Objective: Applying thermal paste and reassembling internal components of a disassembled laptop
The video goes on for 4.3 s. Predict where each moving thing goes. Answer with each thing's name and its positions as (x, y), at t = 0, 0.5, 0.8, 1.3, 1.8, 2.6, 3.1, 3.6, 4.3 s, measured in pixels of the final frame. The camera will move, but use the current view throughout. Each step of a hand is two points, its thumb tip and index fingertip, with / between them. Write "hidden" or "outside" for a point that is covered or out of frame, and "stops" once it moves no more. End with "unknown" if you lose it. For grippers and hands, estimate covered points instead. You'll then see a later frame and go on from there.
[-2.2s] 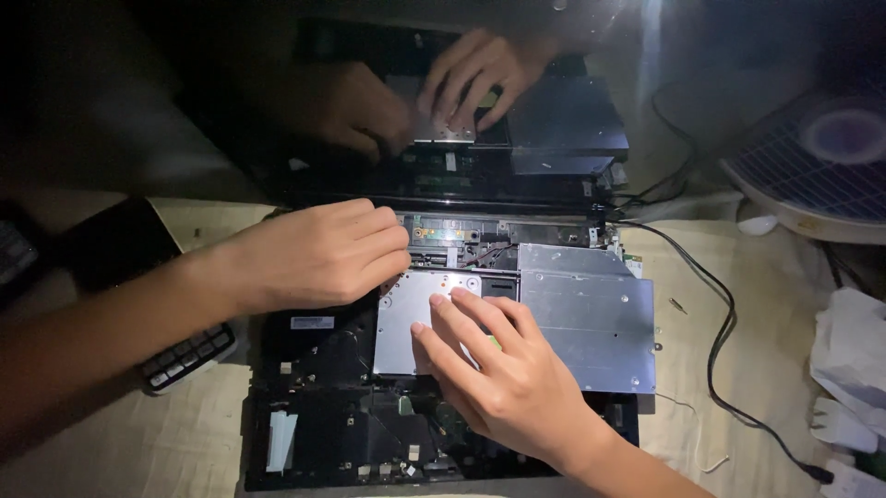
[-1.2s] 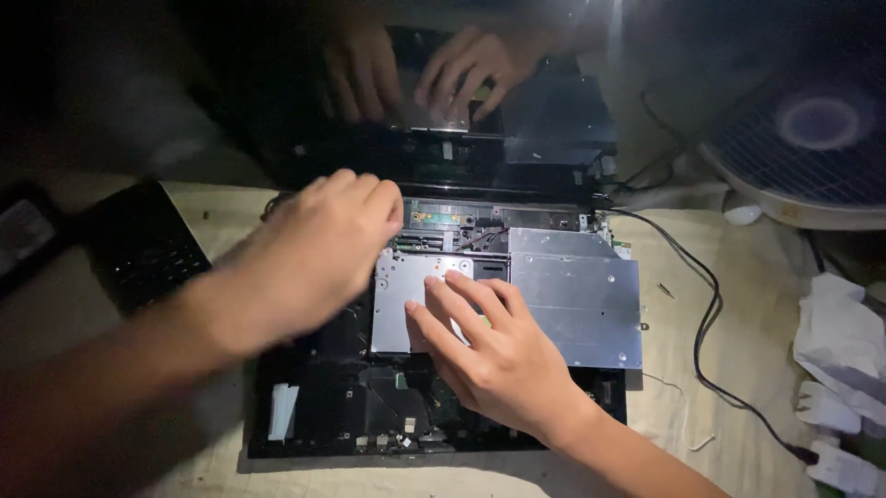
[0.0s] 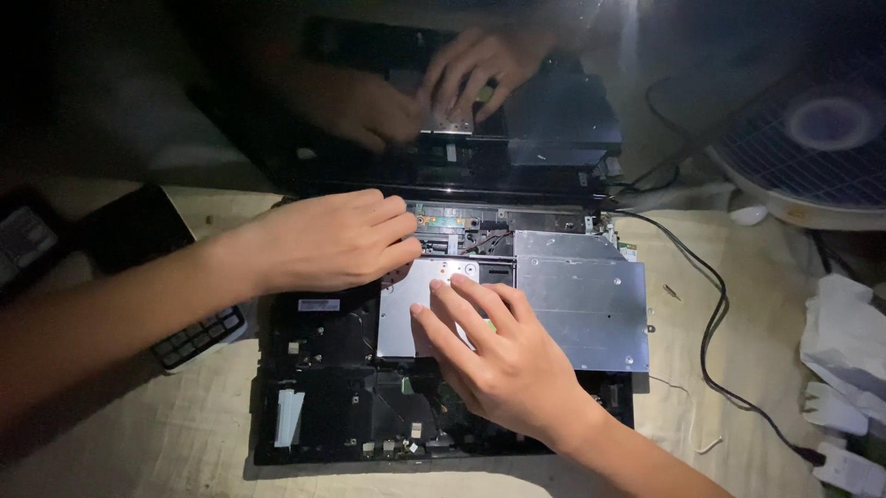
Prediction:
white pen-shaped tool: hidden (307, 219) (305, 217) (359, 246) (329, 236) (369, 223) (557, 207) (557, 207) (535, 215)
left hand: (402, 265)/(394, 251) (389, 249)/(385, 239) (380, 265)/(370, 244) (356, 241)/(334, 237) (313, 234)/(310, 214) (349, 222)/(352, 216) (513, 209)/(530, 201) (517, 202)/(527, 195) (494, 220)/(507, 209)
right hand: (433, 342)/(417, 303) (437, 347)/(413, 304) (436, 346)/(415, 302) (437, 349)/(414, 303) (432, 350)/(408, 301) (439, 345)/(416, 296) (448, 348)/(436, 306) (457, 344)/(447, 309) (461, 344)/(455, 313)

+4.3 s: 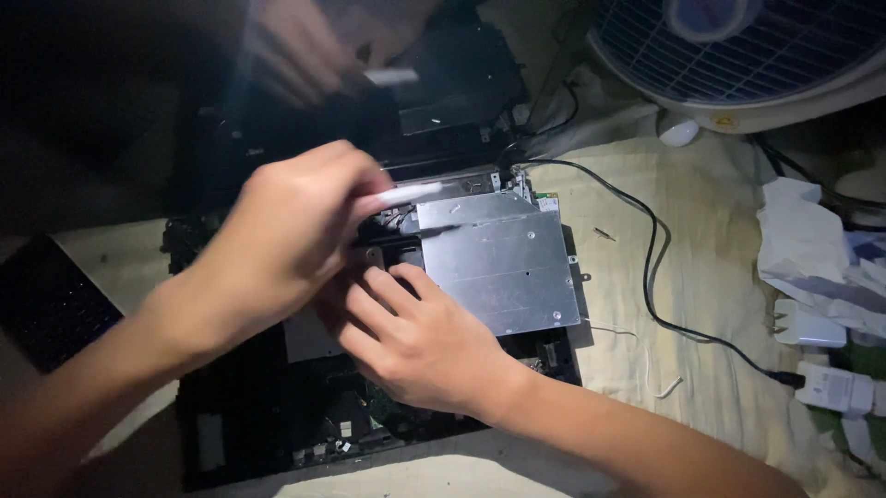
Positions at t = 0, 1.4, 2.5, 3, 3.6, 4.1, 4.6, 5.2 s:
white pen-shaped tool: (399, 195) (165, 288) (216, 299) (213, 293) (244, 229) (344, 250) (420, 254) (410, 299)
small silver metal cover plate: (325, 322) (281, 311) (499, 202) (637, 264) (648, 281) (659, 297) stops
left hand: (355, 210)/(365, 195) (141, 290)/(164, 307) (228, 316)/(216, 303) (219, 317)/(215, 297) (235, 261)/(258, 271) (242, 277)/(288, 260) (302, 368)/(297, 306) (268, 333)/(277, 289)
right hand: (359, 345)/(342, 315) (337, 349)/(306, 294) (593, 158)/(574, 143) (651, 201)/(636, 179) (519, 237)/(520, 171) (317, 231)/(302, 192) (383, 273)/(396, 253) (396, 304)/(403, 300)

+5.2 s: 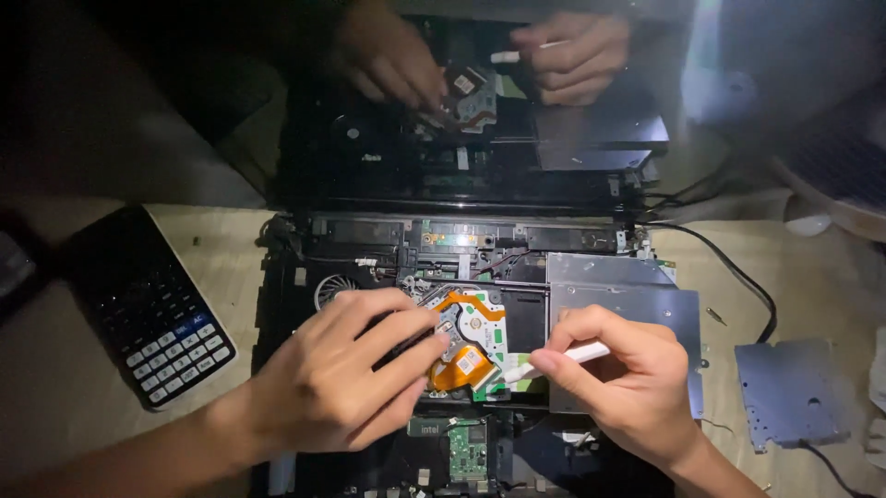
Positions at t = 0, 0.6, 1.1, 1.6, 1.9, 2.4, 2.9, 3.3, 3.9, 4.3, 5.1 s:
white pen-shaped tool: (559, 360) (545, 355) (543, 336) (525, 317) (519, 312) (474, 312) (540, 328) (550, 345) hidden hidden hidden
left hand: (417, 373)/(435, 330) (430, 384)/(431, 374) (435, 394)/(437, 352) (434, 387)/(433, 351) (432, 388)/(434, 351) (436, 400)/(435, 356) (436, 395)/(435, 357) (436, 398)/(437, 355) (430, 404)/(435, 348) stops
right hand: (540, 360)/(552, 360) (521, 375)/(532, 367) (525, 351)/(523, 344) (506, 334)/(507, 329) (507, 325)/(501, 324) (453, 308)/(468, 330) (508, 339)/(526, 343) (513, 350)/(516, 372) (470, 393)/(465, 362) (476, 397)/(462, 365) (475, 403)/(463, 372)

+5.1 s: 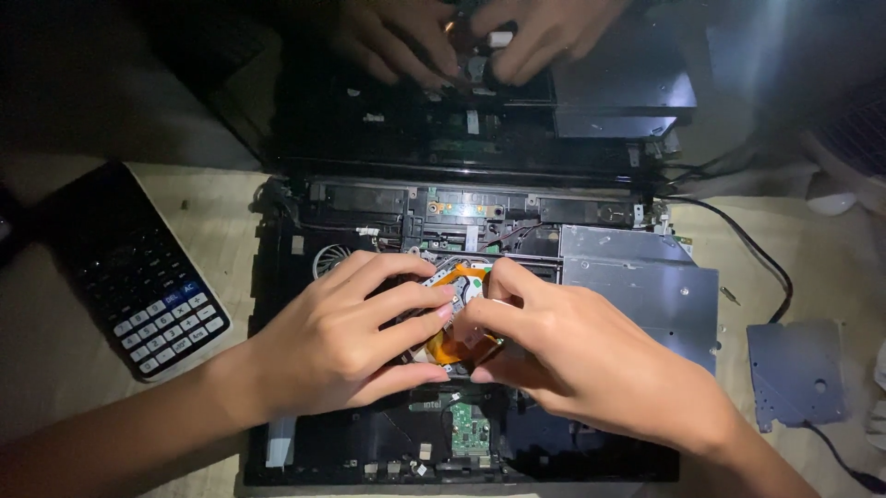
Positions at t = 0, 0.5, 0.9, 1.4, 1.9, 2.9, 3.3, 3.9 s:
white pen-shaped tool: hidden hidden hidden hidden hidden (587, 274) (618, 312) (419, 344)
left hand: (442, 371)/(447, 315) (441, 374)/(445, 317) (441, 371)/(447, 315) (441, 370)/(445, 316) (443, 374)/(445, 320) (449, 433)/(496, 345) (451, 424)/(494, 343) (437, 407)/(469, 325)
right hand: (486, 371)/(474, 339) (478, 378)/(478, 331) (475, 379)/(471, 335) (497, 375)/(475, 316) (519, 362)/(505, 297) (573, 302)/(570, 288) (601, 339)/(603, 314) (440, 389)/(412, 350)

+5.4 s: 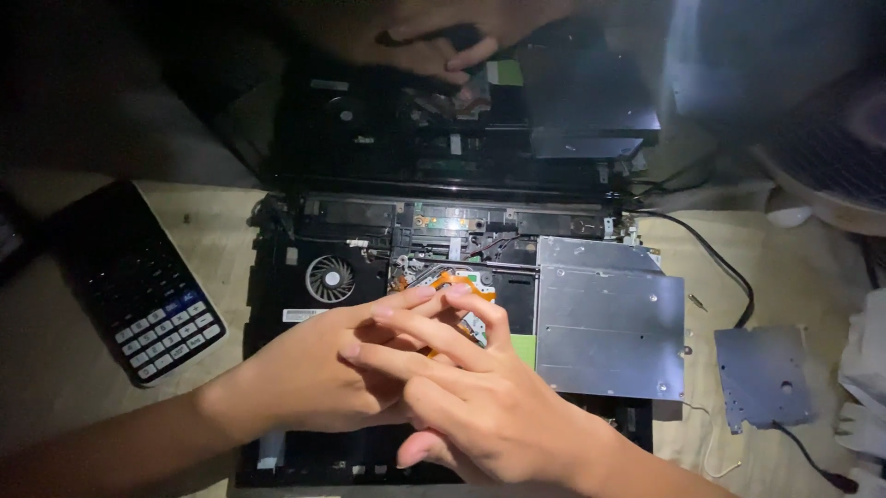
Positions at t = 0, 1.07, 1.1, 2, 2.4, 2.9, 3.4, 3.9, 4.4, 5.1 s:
white pen-shaped tool: hidden (535, 281) (533, 282) (534, 289) (518, 298) (498, 286) (525, 282) (530, 277) (500, 279) (528, 279)
left hand: (420, 398)/(451, 356) (443, 427)/(483, 342) (443, 428)/(483, 342) (444, 419)/(482, 341) (443, 418)/(482, 339) (443, 415)/(479, 338) (441, 413)/(478, 339) (442, 411)/(484, 338) (439, 409)/(481, 338) (436, 408)/(480, 343)
right hand: (389, 459)/(411, 416) (508, 302)/(523, 278) (508, 303)/(522, 279) (504, 309)/(521, 288) (487, 317)/(515, 295) (509, 303)/(503, 284) (506, 295)/(514, 278) (520, 280)/(523, 272) (503, 298)/(507, 280) (505, 284)/(511, 247)

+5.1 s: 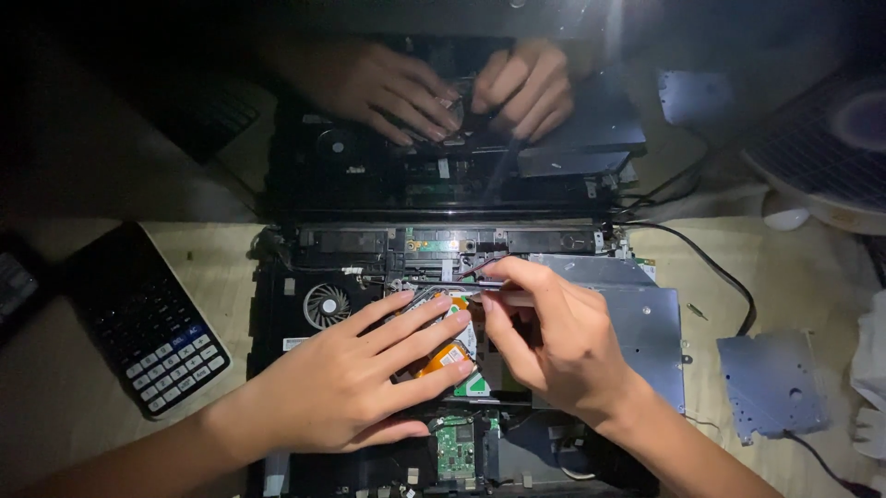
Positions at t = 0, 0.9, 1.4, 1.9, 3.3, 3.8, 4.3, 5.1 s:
white pen-shaped tool: (509, 297) (510, 298) (509, 298) (508, 302) (547, 300) (529, 331) (527, 324) (529, 335)
left hand: (427, 429)/(467, 362) (429, 427)/(468, 362) (429, 428)/(469, 362) (428, 428)/(468, 362) (438, 447)/(485, 372) (451, 496)/(490, 371) (455, 482)/(490, 371) (455, 478)/(486, 375)
right hand: (489, 303)/(491, 267) (489, 308)/(490, 268) (489, 308)/(491, 268) (491, 312)/(490, 272) (528, 313)/(522, 272) (511, 346)/(516, 332) (509, 339)/(512, 327) (510, 349)/(516, 340)

